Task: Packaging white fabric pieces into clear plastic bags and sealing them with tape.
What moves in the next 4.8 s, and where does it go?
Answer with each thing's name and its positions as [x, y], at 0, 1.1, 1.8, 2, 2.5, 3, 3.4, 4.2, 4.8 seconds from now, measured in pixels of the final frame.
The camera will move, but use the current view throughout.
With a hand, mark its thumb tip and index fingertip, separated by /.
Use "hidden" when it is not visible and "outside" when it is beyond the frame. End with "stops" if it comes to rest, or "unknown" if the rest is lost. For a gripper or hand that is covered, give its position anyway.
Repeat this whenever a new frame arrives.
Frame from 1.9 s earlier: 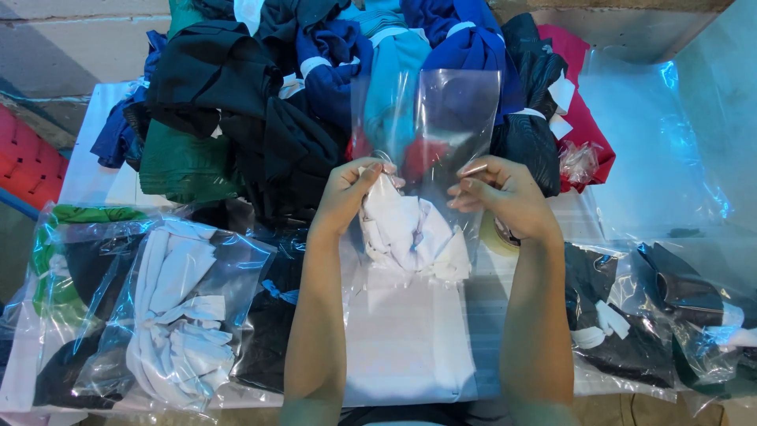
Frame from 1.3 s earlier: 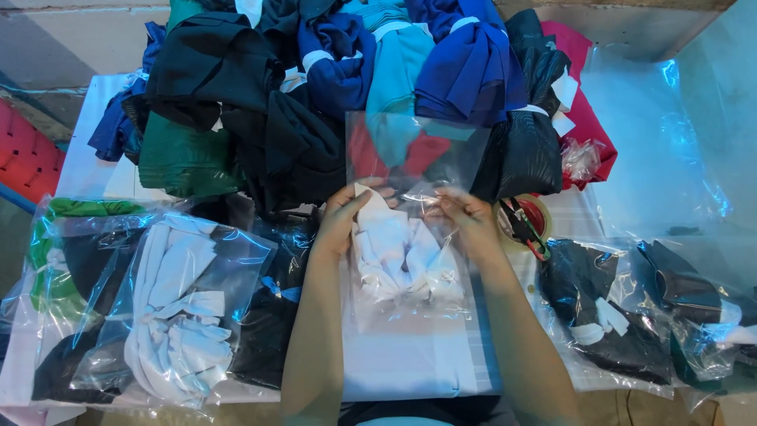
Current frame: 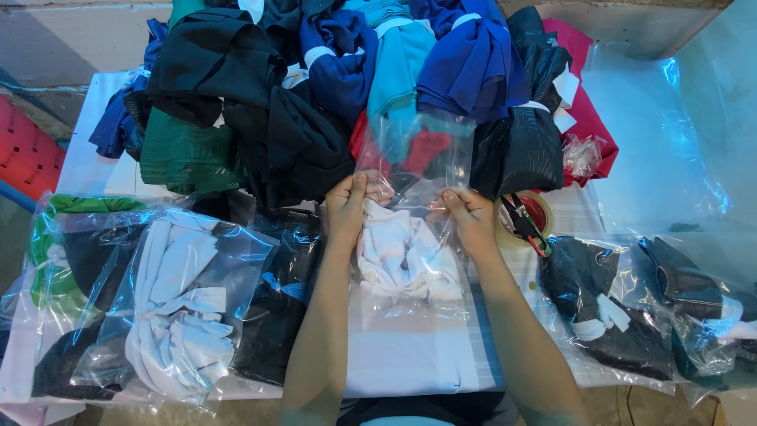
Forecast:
left hand: [361, 176]/[371, 177] [368, 179]/[375, 175] [369, 189]/[366, 180] [367, 192]/[369, 188] [368, 201]/[379, 184] [368, 201]/[375, 187] [392, 215]/[396, 194] stops
right hand: [438, 192]/[430, 191] [452, 184]/[441, 183] [461, 185]/[454, 181] [459, 192]/[453, 191] [464, 205]/[449, 179] [398, 222]/[387, 203] stops

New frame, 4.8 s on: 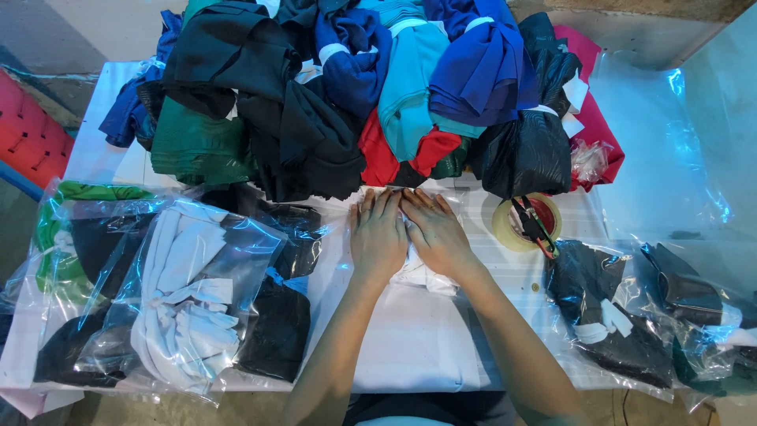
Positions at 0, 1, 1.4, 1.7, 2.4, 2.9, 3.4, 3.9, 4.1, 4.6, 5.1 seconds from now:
clear plastic bag of white fabric pieces: [410, 246] [412, 253] [401, 260] [402, 249] [421, 250] [413, 245] [415, 244] [415, 248] [414, 249] [413, 245] [406, 265]
left hand: [396, 213]/[399, 193] [397, 216]/[401, 194] [395, 218]/[393, 196] [402, 203]/[365, 200] [405, 221]/[406, 202] [416, 218]/[410, 197] [404, 220]/[399, 191] [405, 217]/[398, 191] [404, 221]/[398, 191] [405, 220]/[398, 189] [378, 210]/[384, 207]
right hand: [409, 221]/[399, 204] [407, 221]/[399, 199] [419, 236]/[418, 227] [394, 248]/[392, 241] [410, 217]/[409, 228] [411, 223]/[411, 201] [410, 224]/[411, 195] [408, 219]/[408, 192] [411, 220]/[408, 194] [411, 222]/[412, 194] [435, 231]/[440, 237]

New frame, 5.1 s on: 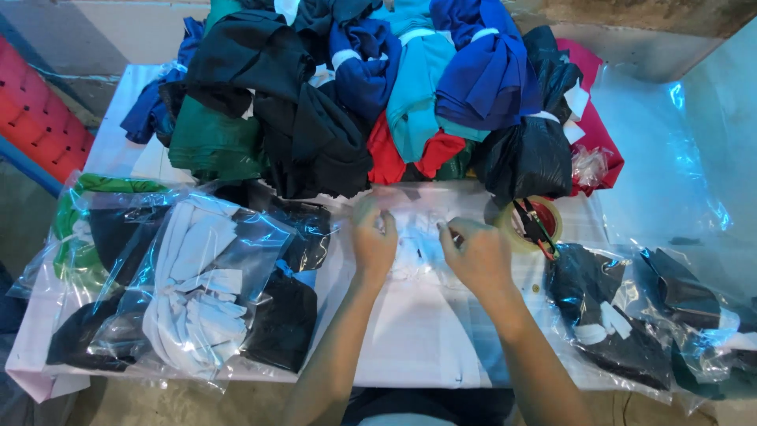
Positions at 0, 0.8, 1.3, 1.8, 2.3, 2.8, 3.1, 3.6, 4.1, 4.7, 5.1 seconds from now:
clear plastic bag of white fabric pieces: [416, 240] [424, 238] [441, 235] stops
roll of clear packing tape: [530, 224] [530, 224] [543, 219] [531, 222] [458, 231] [345, 184] [394, 167] [477, 154] [466, 175] [468, 150] [474, 168]
small black thread snips: [536, 228] [536, 228] [525, 223] [515, 218] [488, 230] [470, 206] [454, 185] [454, 185] [454, 185] [454, 185] hidden
left hand: [385, 207]/[391, 205] [418, 220]/[415, 195] [389, 199]/[403, 194] [346, 205]/[366, 205] [475, 281]/[459, 215] [358, 205]/[308, 177] [392, 182]/[362, 143] [461, 184]/[451, 140] [468, 186]/[462, 167] [467, 189]/[452, 139] [470, 170]/[473, 178]
right hand: [440, 230]/[445, 236] [430, 218]/[431, 196] [504, 195]/[501, 229] [494, 221]/[517, 231] [454, 243]/[464, 244] [432, 209]/[437, 162] [464, 178]/[465, 139] [481, 152]/[472, 151] [472, 163]/[463, 163] [477, 164]/[472, 163] [490, 157]/[473, 154]

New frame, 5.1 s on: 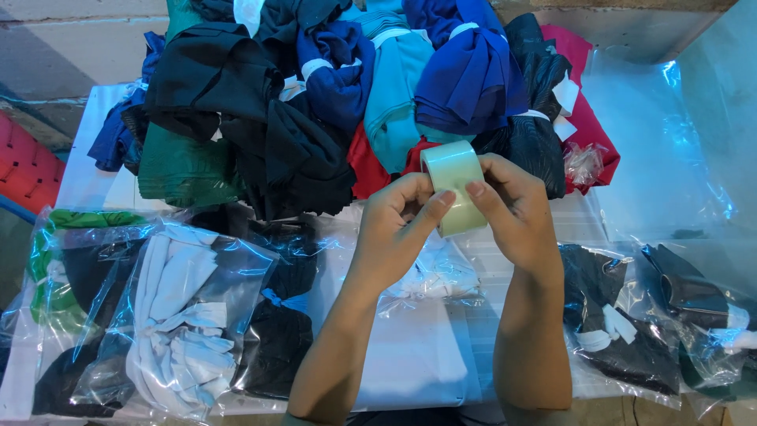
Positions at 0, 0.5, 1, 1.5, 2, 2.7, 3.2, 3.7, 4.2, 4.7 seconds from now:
roll of clear packing tape: [453, 187] [451, 181] [445, 179] [426, 175] [421, 177] [419, 175] [439, 188] [449, 201] [439, 184] [453, 214]
left hand: [447, 193]/[453, 199] [465, 211]/[457, 210] [467, 228]/[454, 201] [457, 227]/[440, 194] [449, 227]/[433, 201] [449, 228]/[434, 196] [451, 245]/[441, 206] [453, 261]/[444, 223] [451, 251]/[435, 208] [475, 282]/[451, 162]
right hand: [469, 174]/[452, 170] [475, 192]/[462, 196] [492, 173]/[467, 181] [465, 208]/[459, 198] [456, 211]/[454, 201] [455, 216]/[449, 220] [466, 224]/[476, 196] [463, 253]/[486, 222] [459, 236]/[494, 201] [499, 207]/[471, 187]

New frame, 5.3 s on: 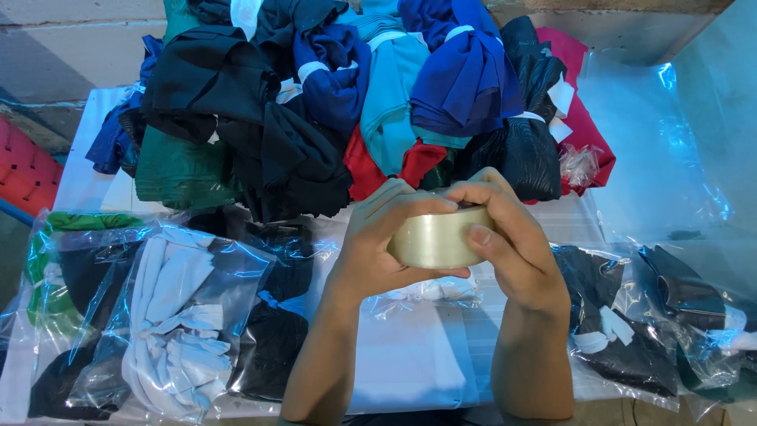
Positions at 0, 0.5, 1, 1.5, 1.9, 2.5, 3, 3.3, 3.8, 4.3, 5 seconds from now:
roll of clear packing tape: [439, 234] [438, 236] [436, 237] [437, 242] [436, 242] [422, 241] [426, 234] [423, 226] [428, 236] [414, 233] [418, 235]
left hand: [466, 277]/[448, 204] [462, 280]/[441, 207] [461, 283]/[444, 209] [464, 285]/[452, 216] [458, 290]/[447, 217] [447, 285]/[430, 208] [450, 264]/[438, 207] [444, 260]/[427, 199] [440, 270]/[430, 206] [431, 262]/[416, 202] [439, 263]/[425, 203]
right hand: [471, 227]/[444, 198] [503, 219]/[447, 202] [497, 217]/[449, 212] [471, 230]/[448, 233] [492, 218]/[459, 228] [471, 222]/[436, 212] [473, 208]/[441, 210] [453, 237]/[432, 193] [464, 248]/[443, 198] [477, 224]/[432, 198] [475, 219]/[427, 208]

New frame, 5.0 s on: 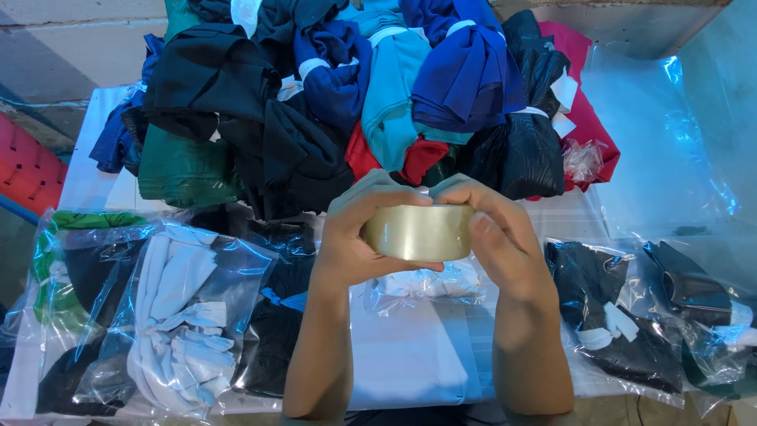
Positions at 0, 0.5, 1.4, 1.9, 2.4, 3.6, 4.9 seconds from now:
roll of clear packing tape: [419, 230] [424, 228] [421, 188] [427, 193] [425, 191] [407, 180] [425, 200]
left hand: [439, 258]/[425, 197] [439, 256]/[423, 200] [444, 215]/[437, 184] [450, 216]/[450, 190] [448, 211]/[437, 178] [434, 199]/[422, 168] [450, 222]/[429, 170]
right hand: [475, 214]/[428, 203] [471, 220]/[439, 194] [466, 188]/[464, 176] [474, 185]/[470, 174] [501, 177]/[483, 169] [456, 181]/[446, 175] [482, 173]/[468, 192]

